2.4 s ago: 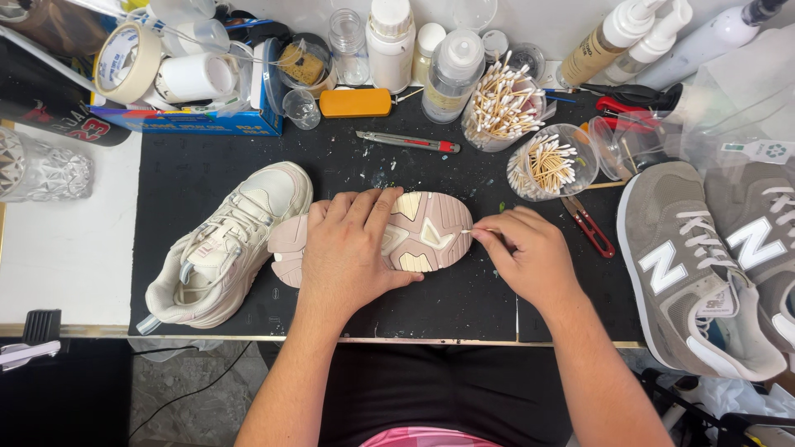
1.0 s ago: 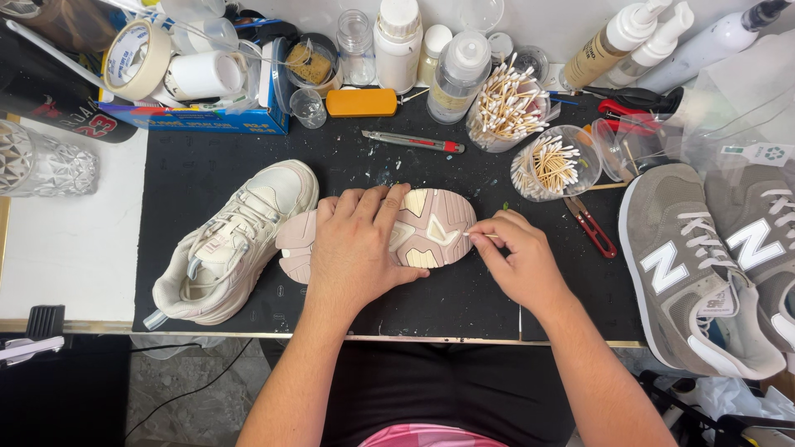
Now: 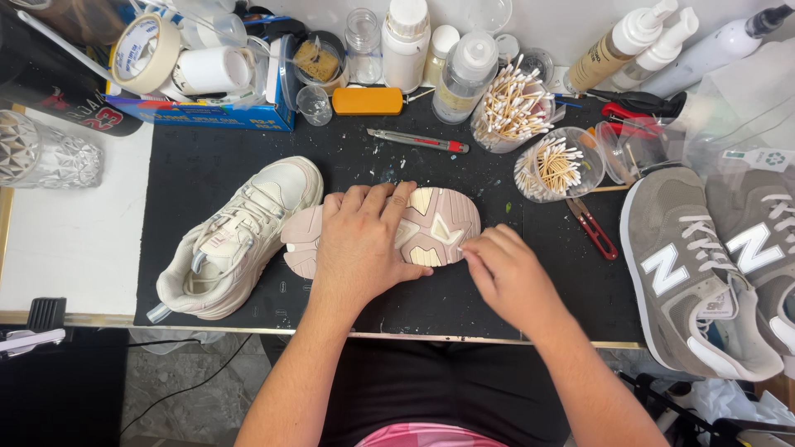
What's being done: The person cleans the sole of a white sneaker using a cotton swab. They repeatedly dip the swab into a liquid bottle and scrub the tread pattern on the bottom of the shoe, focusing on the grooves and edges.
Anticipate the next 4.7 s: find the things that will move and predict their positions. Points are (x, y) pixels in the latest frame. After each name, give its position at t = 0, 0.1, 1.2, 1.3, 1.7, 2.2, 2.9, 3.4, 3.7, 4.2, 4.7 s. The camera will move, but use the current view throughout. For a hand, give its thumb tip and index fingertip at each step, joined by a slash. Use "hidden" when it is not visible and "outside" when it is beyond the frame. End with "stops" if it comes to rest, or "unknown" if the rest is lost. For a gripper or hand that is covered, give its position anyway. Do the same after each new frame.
wooden cotton swab: (466, 251) (483, 228) (483, 226) (477, 227) (464, 252) (475, 245) (514, 248) (520, 249) (521, 247) (520, 247) (513, 238)
left hand: (424, 277)/(408, 181) (423, 278)/(408, 181) (424, 277)/(408, 181) (425, 278)/(407, 180) (424, 278)/(405, 181) (424, 279)/(406, 182) (421, 279)/(400, 183) (410, 277)/(362, 178) (412, 276)/(371, 172) (422, 273)/(383, 166) (422, 275)/(393, 175)
right hand: (469, 254)/(470, 246) (482, 237)/(483, 231) (482, 232)/(484, 226) (478, 234)/(479, 228) (462, 265)/(461, 251) (472, 250)/(472, 242) (507, 252)/(504, 250) (511, 251)/(511, 244) (512, 247)/(512, 241) (512, 246)/(514, 239) (503, 237)/(509, 230)

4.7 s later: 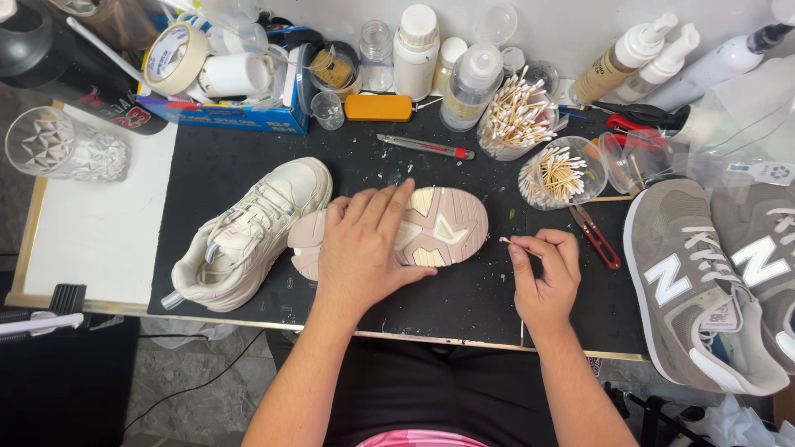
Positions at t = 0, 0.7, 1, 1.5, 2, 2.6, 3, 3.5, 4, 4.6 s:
right hand: (510, 246)/(516, 240) (547, 103)/(541, 95) (529, 99)/(510, 92) (567, 116)/(568, 99) (556, 195)/(550, 179) (542, 195)/(541, 175) (541, 203)/(536, 187) (546, 191)/(537, 180) (559, 164)/(555, 153) (572, 175)/(572, 165)

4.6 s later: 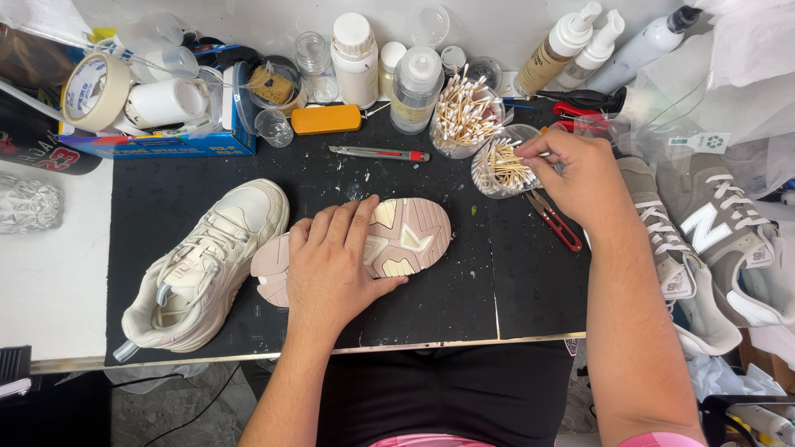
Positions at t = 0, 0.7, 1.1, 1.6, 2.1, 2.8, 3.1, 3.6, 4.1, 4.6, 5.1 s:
small bunch of cotton swabs: hidden (515, 163) (538, 152) (487, 208) stops
wooden cotton swab: hidden hidden hidden hidden (504, 223) (460, 67) (453, 66) (451, 205) (431, 243) (426, 228) (428, 206)
right hand: (525, 161)/(524, 151) (527, 164)/(521, 157) (562, 160)/(564, 147) (492, 216)/(498, 205) (508, 231)/(517, 209) (465, 64)/(468, 57) (451, 72)/(451, 65) (446, 208)/(444, 203) (426, 245)/(429, 239) (426, 232)/(425, 224) (419, 217)/(425, 186)

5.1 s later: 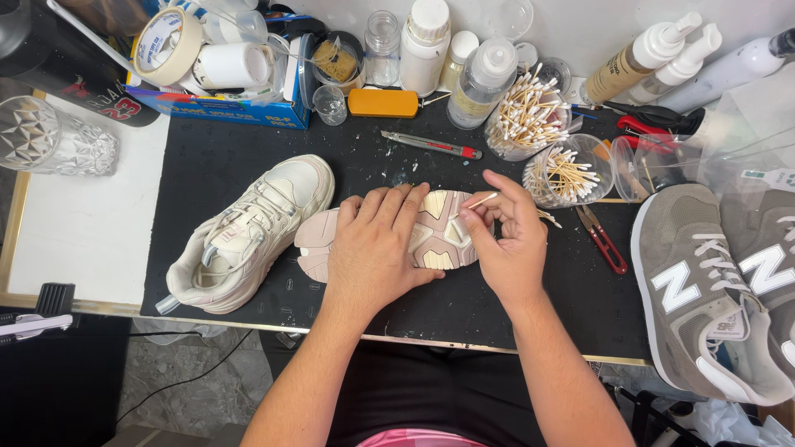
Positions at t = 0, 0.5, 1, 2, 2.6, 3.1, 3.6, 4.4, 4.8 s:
wooden cotton swab: (477, 204) (473, 213) (468, 226) (485, 240) (493, 250) (505, 255) (491, 255) (548, 129) (542, 82)
right hand: (466, 213)/(478, 183) (462, 216)/(474, 199) (455, 231)/(458, 221) (483, 240)/(496, 238) (482, 249)/(495, 245) (495, 251)/(504, 249) (486, 258)/(487, 247) (541, 125)/(544, 110) (544, 80)/(542, 82)

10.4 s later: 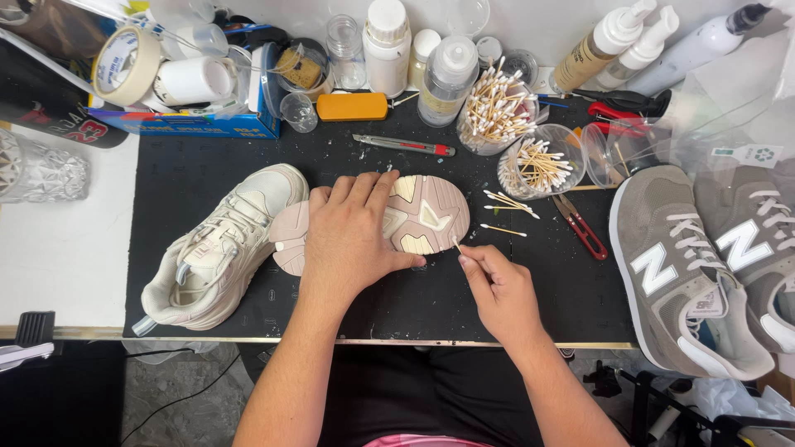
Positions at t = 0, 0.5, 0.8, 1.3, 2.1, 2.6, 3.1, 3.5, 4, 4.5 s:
wooden cotton swab: (467, 255) (464, 251) (480, 239) (487, 60) (477, 222) (465, 236) (468, 245) stops
right hand: (464, 259)/(460, 251) (462, 256)/(459, 248) (483, 243)/(475, 238) (487, 62)/(493, 59) (482, 227)/(478, 219) (464, 243)/(461, 231) (466, 253)/(462, 244) (465, 252)/(462, 243) (479, 249)/(476, 241) (471, 247)/(468, 241)

